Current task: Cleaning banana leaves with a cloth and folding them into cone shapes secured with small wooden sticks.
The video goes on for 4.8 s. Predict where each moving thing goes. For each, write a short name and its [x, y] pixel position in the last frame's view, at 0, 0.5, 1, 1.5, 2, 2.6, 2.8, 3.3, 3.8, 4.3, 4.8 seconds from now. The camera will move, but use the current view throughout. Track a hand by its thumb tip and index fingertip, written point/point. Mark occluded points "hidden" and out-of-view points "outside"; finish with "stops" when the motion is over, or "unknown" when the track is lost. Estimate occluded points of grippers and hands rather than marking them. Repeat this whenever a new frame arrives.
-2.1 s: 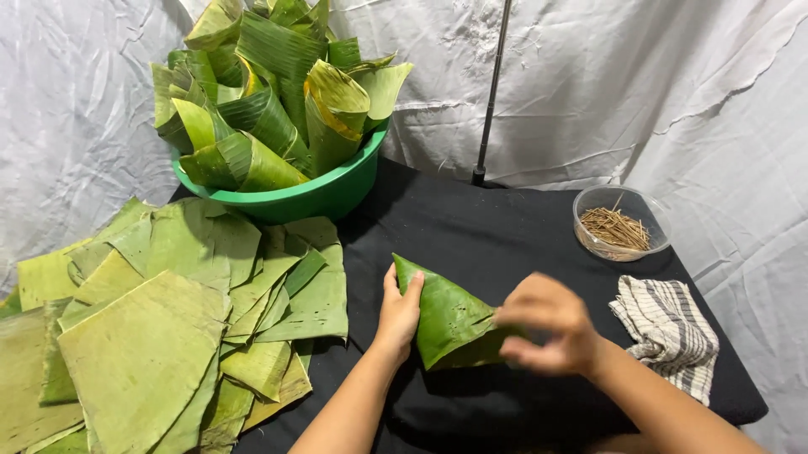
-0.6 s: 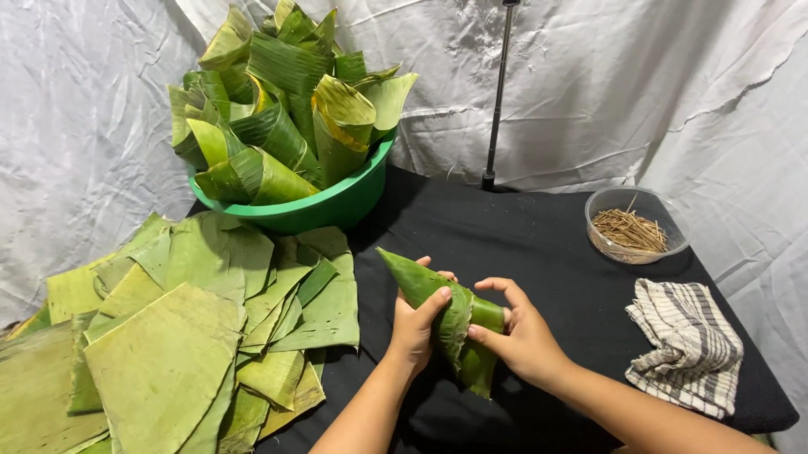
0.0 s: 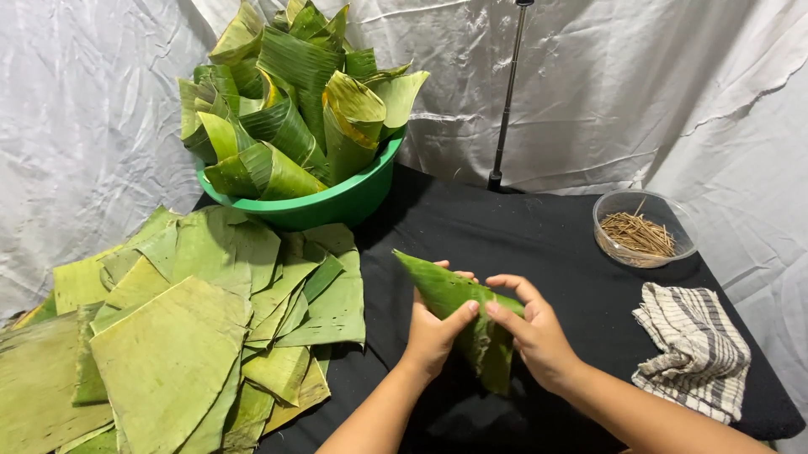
banana leaf cone: [465, 313] [491, 293] [502, 352] [519, 383] [475, 292] [483, 303] [483, 304] [488, 310] [489, 310] [533, 216] [552, 238]
left hand: [474, 310]/[447, 265] [449, 279]/[442, 275] [486, 353]/[474, 276] [506, 391]/[503, 366] [469, 303]/[457, 303] [479, 321]/[481, 302] [473, 325]/[480, 306] [486, 327]/[486, 313] [486, 330]/[488, 319] [532, 232]/[525, 228] [556, 252]/[550, 248]
right hand: [492, 309]/[487, 283] [512, 300]/[528, 241] [528, 333]/[508, 283] [517, 364]/[497, 300] [524, 316]/[517, 302] [544, 318]/[534, 304] [548, 317]/[536, 302] [550, 319]/[541, 307] [551, 319]/[561, 317] [676, 229]/[669, 220] [612, 233]/[615, 243]

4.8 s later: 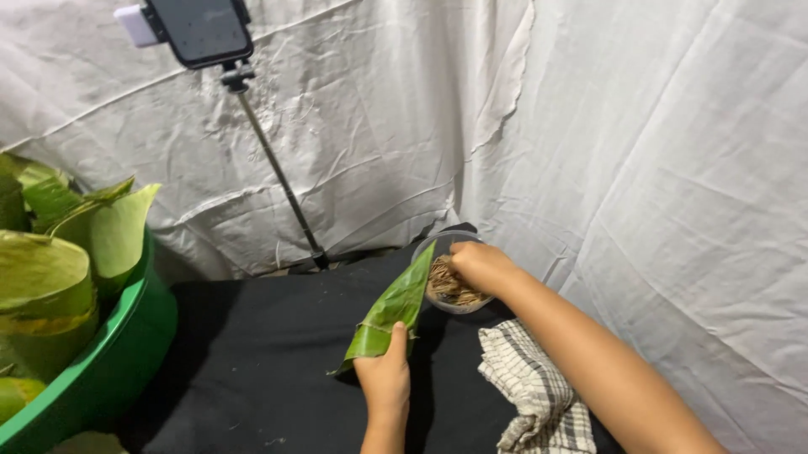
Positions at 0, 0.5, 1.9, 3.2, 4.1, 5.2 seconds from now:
banana leaf cone: [391, 309] [398, 310] [411, 323] [406, 306] [388, 316] [160, 218]
small wooden stick: hidden [454, 230] [431, 292] [403, 312] hidden hidden
left hand: [399, 327]/[395, 320] [408, 323]/[406, 317] [432, 330]/[435, 317] [340, 315]/[332, 313] [349, 316]/[343, 306] [187, 265]/[115, 203]
right hand: [453, 271]/[460, 279] [465, 243]/[467, 230] [437, 294]/[436, 294] [484, 291]/[482, 280] [460, 338]/[455, 315] [286, 261]/[262, 227]

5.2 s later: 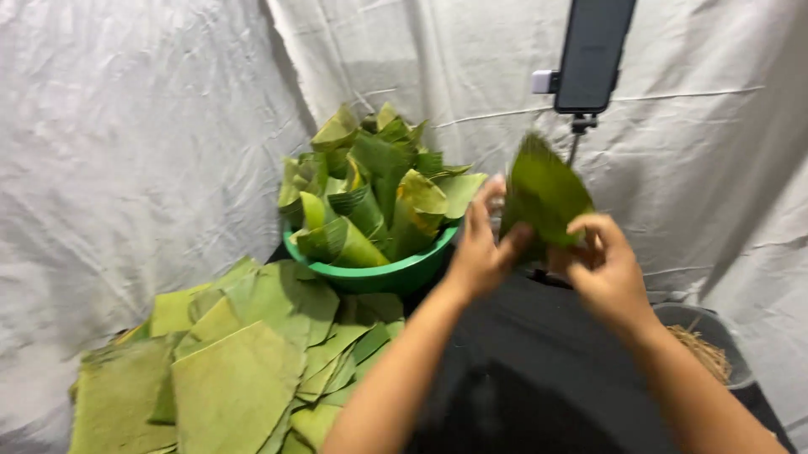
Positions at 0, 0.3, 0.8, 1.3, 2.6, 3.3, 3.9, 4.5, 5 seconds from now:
banana leaf cone: [545, 199] [465, 131] [414, 194] stops
rectangular banana leaf piece: [386, 318] [386, 318] [386, 318] [369, 352] [485, 399] [544, 435] [543, 431] [535, 423] [531, 424]
striped white cloth: [756, 452] [756, 452] [756, 452] [756, 452] [756, 452] outside [478, 404] [503, 364] [575, 384]
left hand: [532, 232]/[499, 185] [444, 188]/[432, 139] [389, 241]/[394, 236] [346, 415]/[347, 382] [365, 394]/[368, 379] [435, 445]/[430, 429] [436, 453]/[430, 413] outside/[425, 414] outside/[427, 417]
right hand: [558, 263]/[562, 233] [464, 180]/[477, 169] [451, 235]/[450, 202] [384, 418]/[373, 382] [614, 452]/[590, 425] outside [522, 413]/[507, 361] [487, 396]/[485, 365] [567, 402]/[569, 361]

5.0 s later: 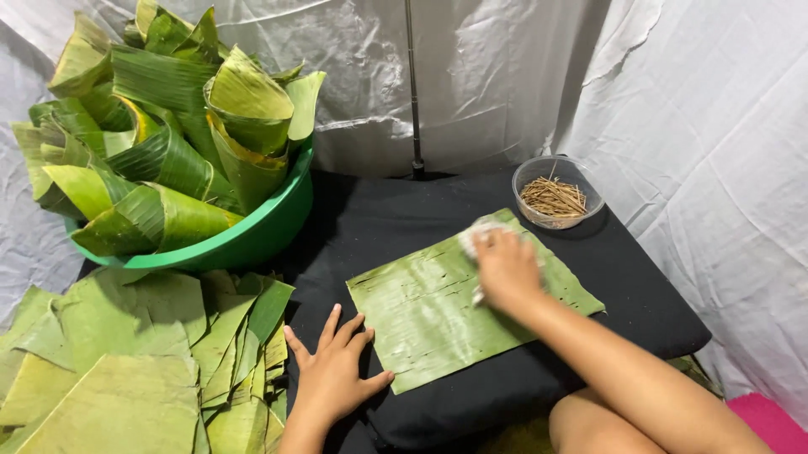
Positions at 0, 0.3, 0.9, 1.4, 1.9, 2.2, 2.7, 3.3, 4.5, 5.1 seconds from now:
rectangular banana leaf piece: [465, 303] [467, 296] [451, 301] [467, 296] [486, 292] [498, 323] [487, 333] [495, 333] [478, 328] [492, 325]
striped white cloth: [495, 252] [410, 322] [562, 268] [662, 264] [662, 264] [662, 264] [631, 272] [595, 266] [484, 289] [439, 338]
left hand: [392, 377]/[368, 338] [389, 386]/[360, 341] [392, 379]/[366, 339] [405, 385]/[399, 353] [365, 335]/[372, 319] [356, 325]/[333, 294] [398, 380]/[383, 346] [407, 395]/[383, 340] [402, 396]/[374, 348] [400, 394]/[378, 350]
right hand: [485, 270]/[478, 234] [397, 376]/[384, 330] [560, 301]/[543, 267] [600, 325]/[556, 285] [620, 277]/[588, 266] [603, 219]/[591, 208] [603, 256]/[590, 235] [601, 266]/[588, 239] [456, 306]/[442, 271] [430, 325]/[421, 300]

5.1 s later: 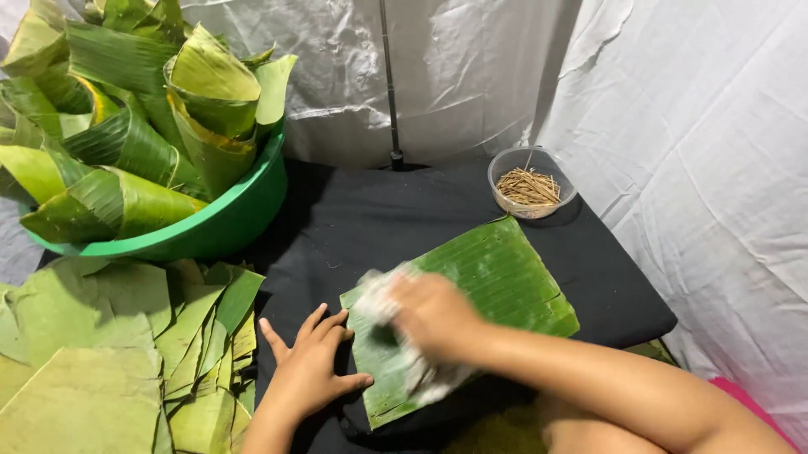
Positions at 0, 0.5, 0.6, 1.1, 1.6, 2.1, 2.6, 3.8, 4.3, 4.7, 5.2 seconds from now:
rectangular banana leaf piece: [465, 315] [454, 318] [453, 321] [448, 319] [474, 308] [452, 317] [462, 309] [462, 308] [452, 315] [453, 314] [467, 302]
striped white cloth: [407, 328] [451, 343] [487, 328] [490, 291] [402, 331] [517, 260] [419, 308] [430, 306] [504, 285] [484, 299] [418, 330]
left hand: [370, 385]/[349, 341] [370, 384]/[348, 339] [370, 384]/[349, 342] [373, 386]/[352, 340] [371, 392]/[350, 343] [369, 394]/[354, 337] [368, 393]/[349, 334] [369, 390]/[351, 333] [367, 389]/[357, 345] [508, 278]/[490, 246] [451, 310]/[419, 280]
right hand: [400, 315]/[392, 290] [433, 356]/[414, 307] [472, 330]/[447, 289] [496, 267]/[479, 234] [383, 352]/[362, 312] [498, 246]/[488, 226] [394, 344]/[375, 302] [408, 324]/[393, 288] [485, 266]/[480, 239] [514, 269]/[503, 241] [520, 263]/[512, 238]

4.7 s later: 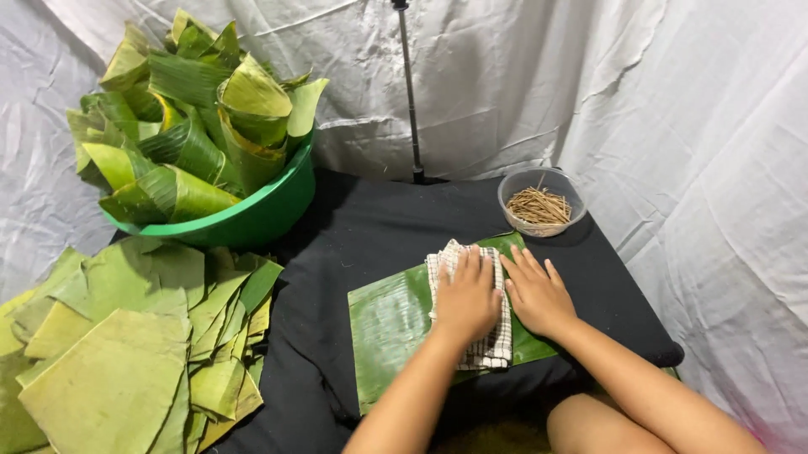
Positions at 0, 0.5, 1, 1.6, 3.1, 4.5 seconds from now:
rectangular banana leaf piece: [448, 322] [463, 312] [453, 318] [462, 314] [448, 299] [443, 318]
striped white cloth: [470, 305] [407, 328] [458, 314] [391, 337] [571, 283] [589, 292]
left hand: [498, 290]/[486, 260] [443, 315]/[418, 284] [488, 303]/[460, 272] [423, 323]/[396, 292] [362, 359]/[373, 340] [397, 356]/[380, 315]
right hand: [510, 284]/[502, 257] [516, 279]/[512, 255] [514, 281]/[511, 256] [518, 283]/[515, 259] [538, 324]/[543, 314] [597, 268]/[613, 254]

